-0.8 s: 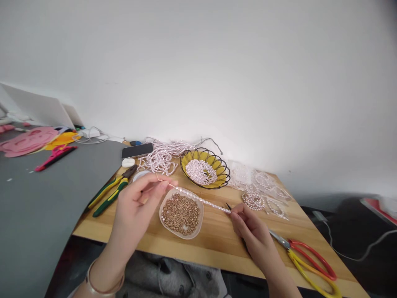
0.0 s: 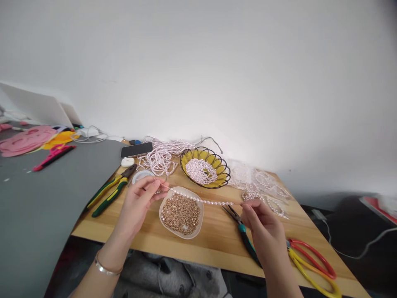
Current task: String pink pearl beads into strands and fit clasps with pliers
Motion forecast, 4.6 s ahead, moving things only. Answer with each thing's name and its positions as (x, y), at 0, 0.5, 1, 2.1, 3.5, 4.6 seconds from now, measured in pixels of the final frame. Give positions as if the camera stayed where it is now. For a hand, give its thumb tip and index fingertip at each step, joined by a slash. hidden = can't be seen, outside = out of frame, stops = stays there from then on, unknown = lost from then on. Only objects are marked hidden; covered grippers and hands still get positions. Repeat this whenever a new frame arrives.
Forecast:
pink pearl strand: (202, 201) (193, 202) (182, 195) (184, 194) (194, 200) (196, 197)
left hand: (165, 180)/(164, 183) (191, 176)/(191, 180) (197, 177)/(195, 184) (196, 178)/(194, 191) (198, 179)/(200, 193) (195, 175)/(199, 188)
right hand: (244, 203)/(241, 208) (214, 184)/(213, 189) (194, 178)/(196, 181) (197, 179)/(201, 182) (207, 172)/(210, 176) (207, 172)/(211, 174)

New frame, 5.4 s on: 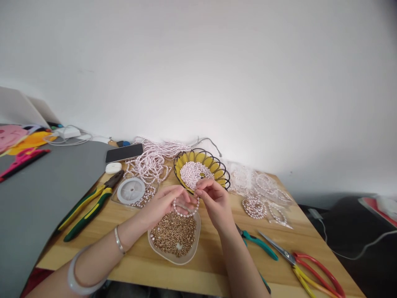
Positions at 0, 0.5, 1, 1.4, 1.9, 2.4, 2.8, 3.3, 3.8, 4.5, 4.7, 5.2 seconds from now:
pink pearl strand: (185, 215) (172, 216) (163, 190) (166, 193) (167, 196) (166, 195) (164, 194) (164, 194) (166, 194) (159, 198) (158, 209) (159, 212)
left hand: (188, 187)/(188, 203) (188, 188)/(182, 206) (164, 164)/(163, 178) (170, 167)/(168, 182) (174, 170)/(171, 185) (171, 169)/(169, 184) (169, 167)/(167, 182) (169, 167)/(167, 182) (171, 168)/(168, 183) (172, 170)/(166, 187) (180, 181)/(165, 192) (177, 183)/(164, 187)
right hand: (197, 190)/(199, 191) (189, 195)/(191, 196) (171, 233)/(177, 230) (177, 224)/(177, 228) (180, 209)/(183, 213) (175, 212)/(175, 215) (181, 200)/(179, 205) (176, 204)/(171, 205) (174, 212)/(174, 206) (184, 202)/(183, 201) (187, 200)/(186, 200) (178, 207)/(182, 218)

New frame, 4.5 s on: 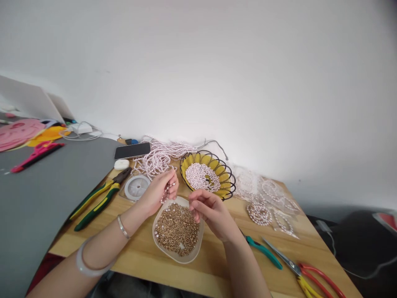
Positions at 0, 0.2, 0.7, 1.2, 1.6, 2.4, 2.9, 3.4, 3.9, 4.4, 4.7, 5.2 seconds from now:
pink pearl strand: (166, 195) (165, 206) (166, 209) (165, 210) (166, 210) (165, 211) (165, 211) (165, 212) (166, 212) (168, 213) (168, 214) (174, 210)
left hand: (179, 170)/(173, 185) (187, 180)/(172, 191) (185, 182)/(171, 186) (184, 181)/(170, 185) (184, 182)/(170, 186) (184, 182)/(170, 186) (184, 183)/(170, 186) (184, 183)/(170, 187) (187, 186)/(175, 188) (191, 194)/(181, 195) (189, 200)/(180, 197) (195, 200)/(190, 199)
right hand: (191, 202)/(189, 201) (193, 199)/(192, 200) (184, 206)/(188, 217) (181, 212)/(184, 223) (180, 211)/(184, 221) (181, 210)/(184, 220) (179, 212)/(184, 223) (180, 212)/(183, 222) (186, 200)/(187, 208) (195, 193)/(193, 187) (196, 193)/(192, 189) (202, 192)/(199, 192)

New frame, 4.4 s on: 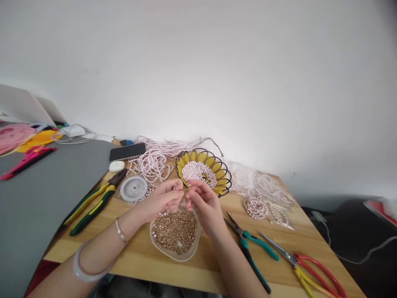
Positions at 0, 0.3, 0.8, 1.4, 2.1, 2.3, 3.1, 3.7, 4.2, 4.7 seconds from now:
pink pearl strand: (164, 213) (164, 214) (169, 209) (182, 216) (184, 217) (184, 218) (179, 198) (178, 198) (178, 212) (178, 210)
left hand: (186, 192)/(176, 194) (185, 199)/(176, 196) (190, 198)/(185, 197) (193, 203)/(190, 210) (193, 201)/(184, 212) (192, 200)/(181, 211) (177, 190)/(170, 200) (176, 187)/(167, 198) (181, 197)/(170, 206) (181, 197)/(172, 206)
right hand: (189, 192)/(188, 185) (191, 191)/(187, 187) (197, 190)/(194, 190) (198, 189)/(194, 191) (196, 190)/(192, 189) (195, 191)/(193, 193) (176, 210)/(174, 204) (176, 218)/(179, 220) (198, 187)/(198, 186) (196, 190)/(194, 189)

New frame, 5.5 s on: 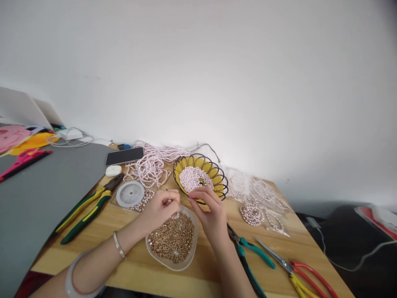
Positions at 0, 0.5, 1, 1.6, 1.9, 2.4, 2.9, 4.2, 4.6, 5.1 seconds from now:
pink pearl strand: (176, 216) (176, 218) (177, 218) (178, 217) (178, 215) (178, 215) (179, 216) (177, 229) stops
left hand: (179, 202)/(170, 211) (179, 202)/(173, 212) (180, 202)/(176, 214) (186, 200)/(181, 214) (186, 198)/(185, 212) (186, 198)/(184, 206) (185, 202)/(183, 210) (189, 201)/(182, 218) (182, 195)/(179, 214) (183, 193)/(180, 211)
right hand: (191, 197)/(187, 199) (191, 199)/(193, 199) (185, 202)/(186, 201) (186, 200)/(186, 202) (189, 196)/(188, 204) (188, 199)/(185, 202) (195, 197)/(192, 202) (194, 193)/(193, 197) (194, 194)/(192, 198) (187, 199)/(182, 193)

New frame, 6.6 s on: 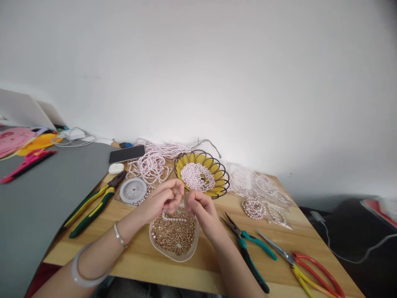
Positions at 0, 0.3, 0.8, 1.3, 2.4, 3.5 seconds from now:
left hand: (176, 199)/(180, 195) (183, 192)/(182, 195) (183, 190)/(181, 193) (182, 191)/(181, 194) (182, 192)/(181, 194) (186, 190)/(185, 194)
right hand: (185, 198)/(179, 190) (183, 200)/(177, 194) (184, 203)/(188, 219) (181, 204)/(187, 217) (181, 204)/(186, 218) (183, 195)/(178, 189)

